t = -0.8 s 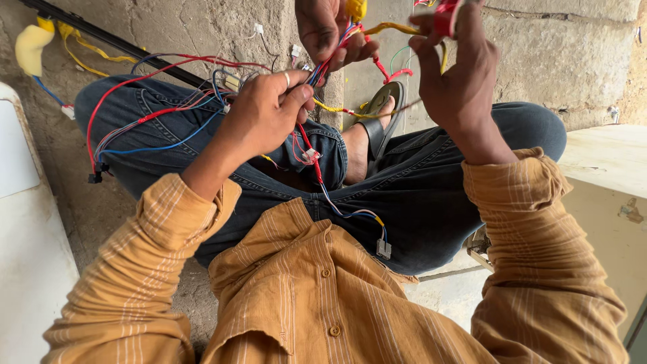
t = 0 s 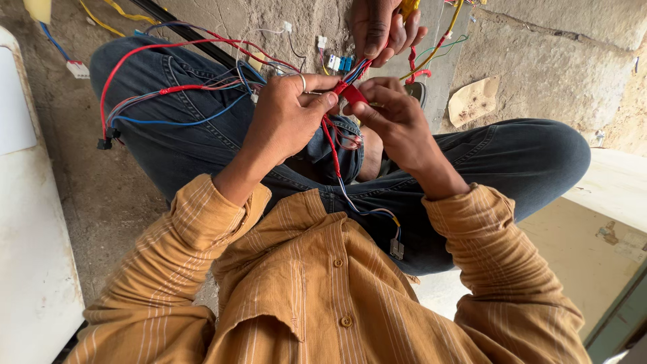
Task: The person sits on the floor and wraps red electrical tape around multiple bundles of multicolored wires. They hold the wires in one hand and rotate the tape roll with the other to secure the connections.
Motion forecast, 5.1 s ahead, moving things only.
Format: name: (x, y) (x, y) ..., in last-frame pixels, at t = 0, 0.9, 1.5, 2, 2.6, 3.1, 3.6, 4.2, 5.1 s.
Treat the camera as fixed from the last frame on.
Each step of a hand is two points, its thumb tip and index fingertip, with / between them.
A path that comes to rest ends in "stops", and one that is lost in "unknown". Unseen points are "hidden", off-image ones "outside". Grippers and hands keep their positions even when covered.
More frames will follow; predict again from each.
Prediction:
red electrical tape roll: (353, 97) (373, 85) (353, 104) (367, 103) (341, 101) (357, 51) (348, 93) (354, 86) (363, 75)
multicolored wiring harness: (332, 95) (329, 94) (333, 102) (340, 95) (329, 90) (342, 87) (332, 88) (326, 88) (338, 92)
left hand: (335, 97)/(340, 78) (337, 93)/(323, 55) (342, 106)/(347, 82) (338, 100)/(343, 89) (327, 98)/(325, 81) (339, 91)/(332, 93) (337, 82)/(343, 72) (327, 85)/(325, 59) (335, 92)/(334, 88)
right hand: (357, 108)/(348, 110) (375, 90)/(381, 88) (366, 112)/(359, 109) (365, 121)/(368, 114) (344, 84)/(356, 76) (351, 75)/(372, 65) (350, 115)/(364, 86) (305, 42)/(322, 32) (355, 96)/(378, 87)

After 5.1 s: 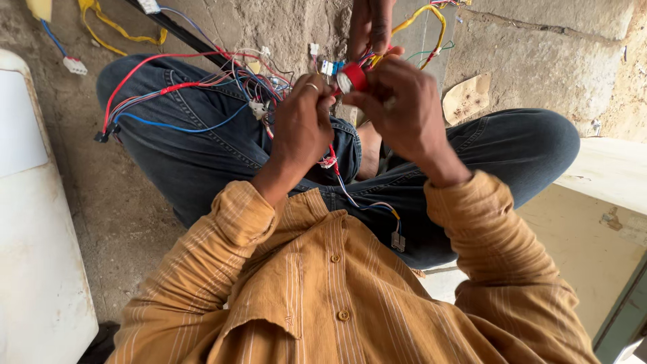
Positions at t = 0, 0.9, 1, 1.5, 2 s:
red electrical tape roll: (352, 78) (349, 107) (356, 103) stops
left hand: (326, 95)/(325, 92) (333, 93)/(327, 89) (330, 95)/(329, 91) (340, 95)/(336, 73) (334, 98)/(331, 92)
right hand: (344, 98)/(366, 89) (347, 122)/(359, 114) (354, 120)/(361, 110) (344, 83)/(366, 84) (355, 126)/(366, 116)

